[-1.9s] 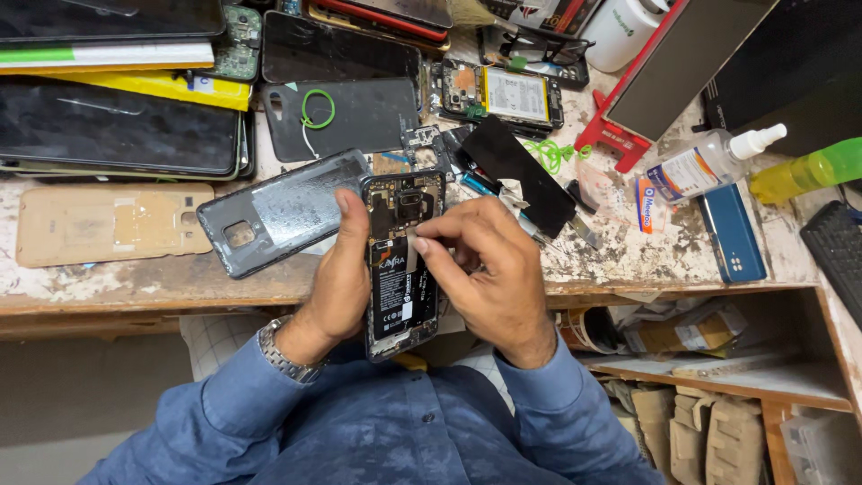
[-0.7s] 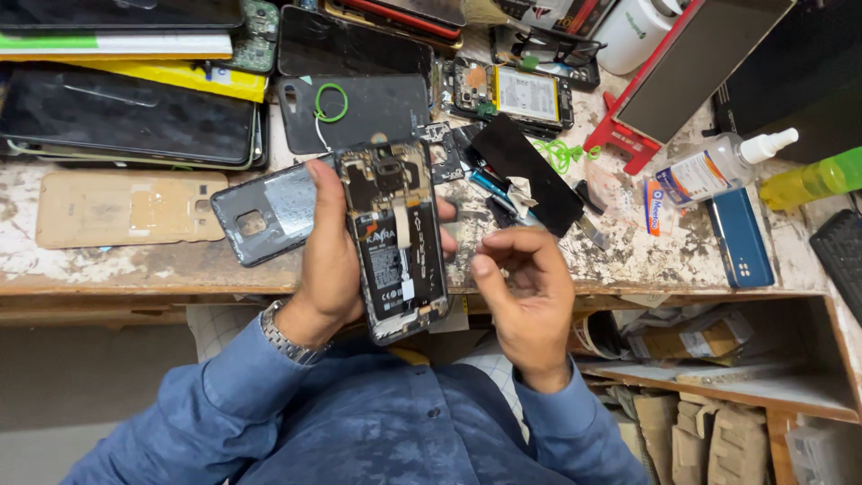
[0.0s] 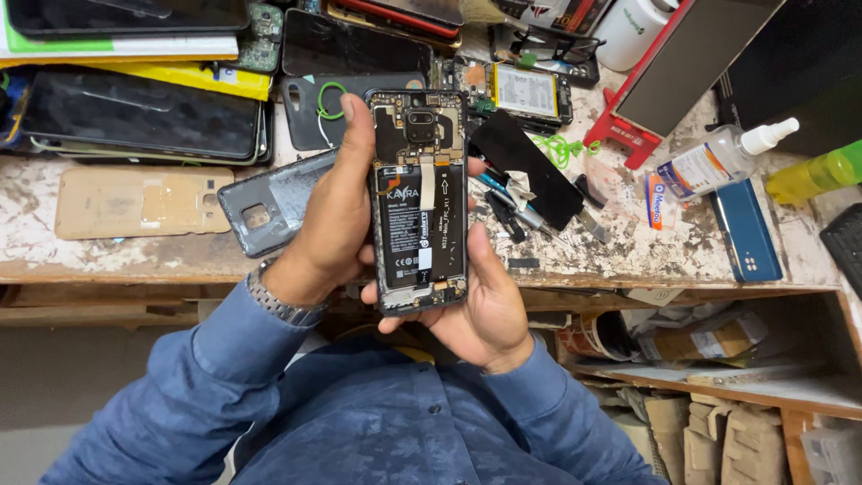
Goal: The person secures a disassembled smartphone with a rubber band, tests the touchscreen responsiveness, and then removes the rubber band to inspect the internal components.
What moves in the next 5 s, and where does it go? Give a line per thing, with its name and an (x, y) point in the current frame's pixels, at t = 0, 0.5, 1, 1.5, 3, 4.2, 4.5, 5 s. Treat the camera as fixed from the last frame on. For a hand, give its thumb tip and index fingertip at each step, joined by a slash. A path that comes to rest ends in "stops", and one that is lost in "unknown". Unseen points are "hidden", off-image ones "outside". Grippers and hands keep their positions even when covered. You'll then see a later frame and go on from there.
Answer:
disassembled smartphone body: (419, 202) (427, 195) (419, 195) (413, 170) (411, 265) (411, 259) (387, 206) (372, 199)
green-backed display panel: hidden hidden hidden hidden (417, 265) (429, 263) (421, 203) (412, 188)
left hand: (359, 107)/(453, 128) (439, 236)/(407, 135) (428, 154)/(415, 121) (467, 199)/(367, 60) (431, 268)/(433, 183) (432, 261)/(426, 181) (430, 215)/(365, 104) (419, 216)/(335, 95)
right hand: (486, 221)/(399, 208) (493, 222)/(416, 206) (485, 224)/(411, 207) (442, 232)/(427, 183) (491, 170)/(480, 156) (492, 175)/(505, 153) (417, 269)/(418, 227) (404, 262)/(401, 223)

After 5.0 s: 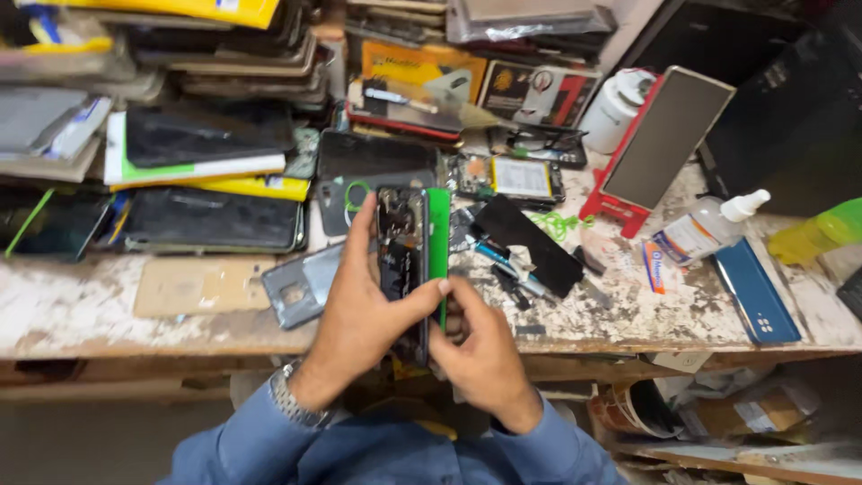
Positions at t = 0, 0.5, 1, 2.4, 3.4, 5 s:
disassembled smartphone body: (404, 273) (398, 256) (394, 262) (305, 326) (276, 330) (304, 337)
green-backed display panel: (438, 263) (447, 244) (451, 248) (382, 245) outside hidden
left hand: (442, 286)/(375, 195) (443, 275)/(349, 174) (443, 289)/(340, 172) (316, 343)/(331, 235) (283, 376)/(280, 274) (277, 315)/(347, 272)
right hand: (432, 327)/(429, 293) (437, 303)/(437, 272) (433, 296)/(441, 271) (425, 268)/(403, 238) outside unknown

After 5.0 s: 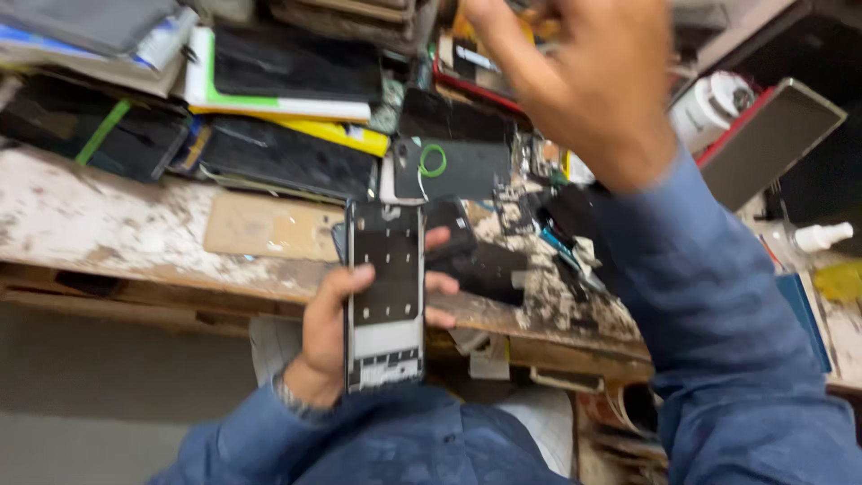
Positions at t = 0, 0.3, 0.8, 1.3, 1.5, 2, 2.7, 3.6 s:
disassembled smartphone body: (385, 296) (456, 285) (482, 294) (486, 286) (485, 298) (488, 291) (446, 298) (466, 299)
left hand: (368, 270)/(431, 237) (435, 251)/(501, 249) (442, 226)/(519, 244) (441, 221)/(509, 225) (447, 228)/(504, 229) (451, 233)/(501, 217) (390, 242)/(453, 212) (411, 239)/(475, 217)

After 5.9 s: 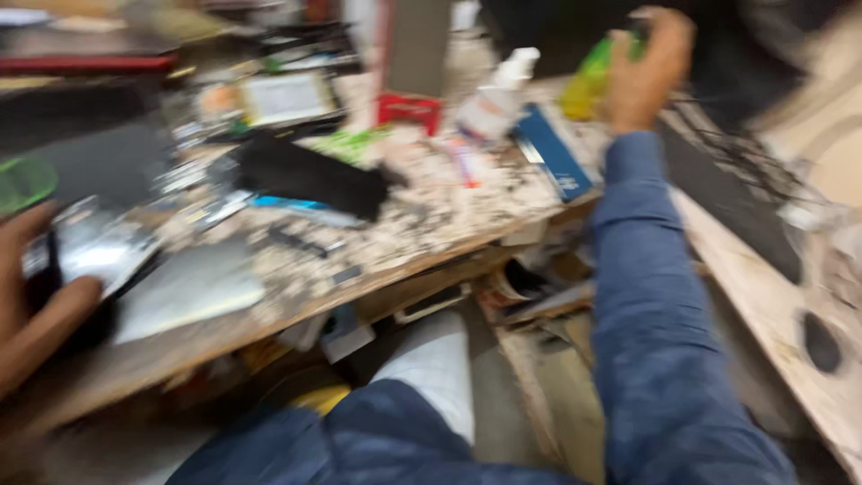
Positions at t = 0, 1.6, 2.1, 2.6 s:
disassembled smartphone body: (74, 263) outside stops
small black speaker module: (296, 242) hidden (270, 205) (277, 214)
left hand: (112, 281)/(63, 219) (281, 226)/(285, 208) (246, 201)/(276, 203) (271, 231)/(274, 216)
right hand: (626, 37)/(654, 11) (680, 13)/(680, 20) (714, 13)/(693, 20) unknown

